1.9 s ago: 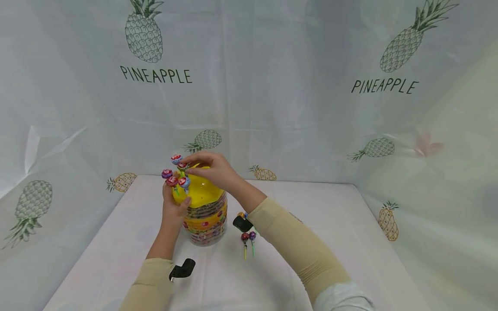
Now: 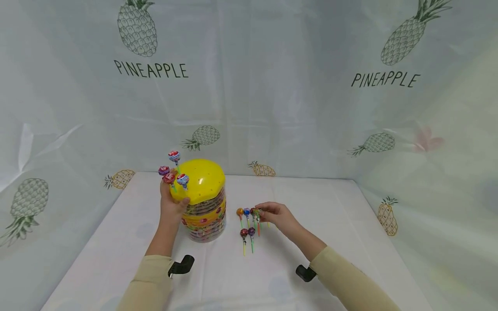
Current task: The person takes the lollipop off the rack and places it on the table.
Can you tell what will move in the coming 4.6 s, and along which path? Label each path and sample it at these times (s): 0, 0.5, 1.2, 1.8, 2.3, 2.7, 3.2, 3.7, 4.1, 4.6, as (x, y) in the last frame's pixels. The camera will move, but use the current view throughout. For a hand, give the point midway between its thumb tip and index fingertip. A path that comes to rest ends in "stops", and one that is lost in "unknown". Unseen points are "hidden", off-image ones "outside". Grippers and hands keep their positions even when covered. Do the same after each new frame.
green lollipop with red stick: (257, 213) (259, 229) stops
right hand: (259, 213) (261, 230) (261, 235) (259, 235) (257, 235) (257, 235) (251, 233) (250, 234) (253, 232) (257, 235)

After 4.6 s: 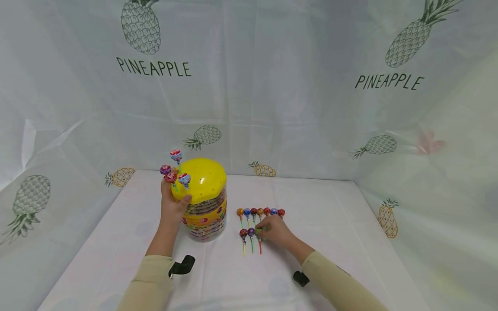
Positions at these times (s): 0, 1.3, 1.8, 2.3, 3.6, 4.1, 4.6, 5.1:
blue lollipop with yellow stick: (184, 180) (184, 180) (184, 180) (184, 181) (252, 202) (266, 221) (269, 234) (268, 234)
right hand: (257, 235) (207, 186) (186, 185) (179, 183) (252, 201) (267, 222) (271, 236) (270, 237)

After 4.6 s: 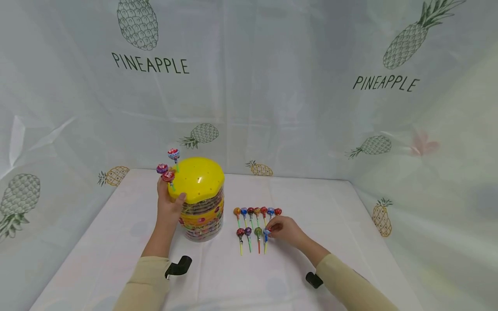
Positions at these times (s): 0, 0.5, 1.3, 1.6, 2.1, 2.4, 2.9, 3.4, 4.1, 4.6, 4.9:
left hand: (178, 180) (178, 180) (178, 180) (178, 180) (177, 180) (177, 180) (177, 181) (180, 186) (183, 194) (180, 199) (181, 191)
right hand: (268, 236) (267, 236) (263, 235) (259, 233) (253, 235) (250, 233) (246, 234) (263, 235) (261, 235) (263, 228) (260, 209)

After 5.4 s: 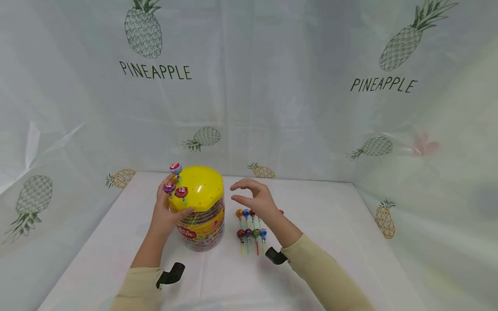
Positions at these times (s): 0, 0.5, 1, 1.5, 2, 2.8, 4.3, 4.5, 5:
red lollipop with green stick: (181, 193) (181, 193) (181, 195) (181, 194) (189, 183) (249, 191) (274, 227) (274, 230) (271, 231)
right hand: (233, 195) (197, 193) (185, 195) (182, 193) (192, 183) (253, 192) (273, 231) (273, 233) (270, 235)

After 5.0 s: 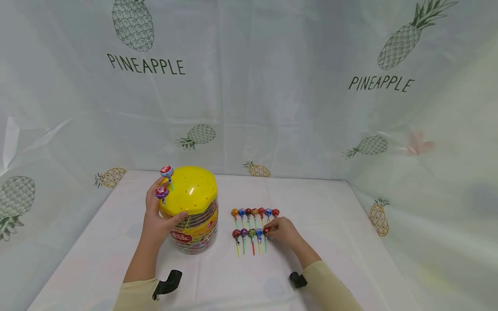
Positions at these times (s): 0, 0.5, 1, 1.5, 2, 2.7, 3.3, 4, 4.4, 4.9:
purple lollipop with yellow stick: (162, 193) (162, 193) (162, 193) (162, 193) (162, 193) (162, 193) (162, 198) (221, 195) (245, 208) (272, 218)
right hand: (266, 235) (266, 235) (266, 232) (258, 196) (215, 191) (169, 199) (162, 199) (222, 196) (246, 211) (274, 220)

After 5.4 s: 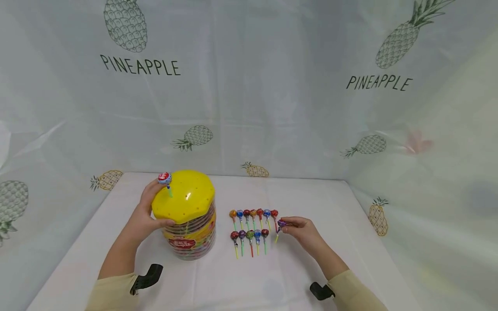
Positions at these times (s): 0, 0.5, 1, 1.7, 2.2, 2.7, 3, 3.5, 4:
purple lollipop with yellow stick: (281, 225) (276, 231) (273, 231) stops
right hand: (282, 227) (276, 233) (273, 236) (272, 236) (273, 236) (273, 236) (272, 236) (264, 237) (264, 237)

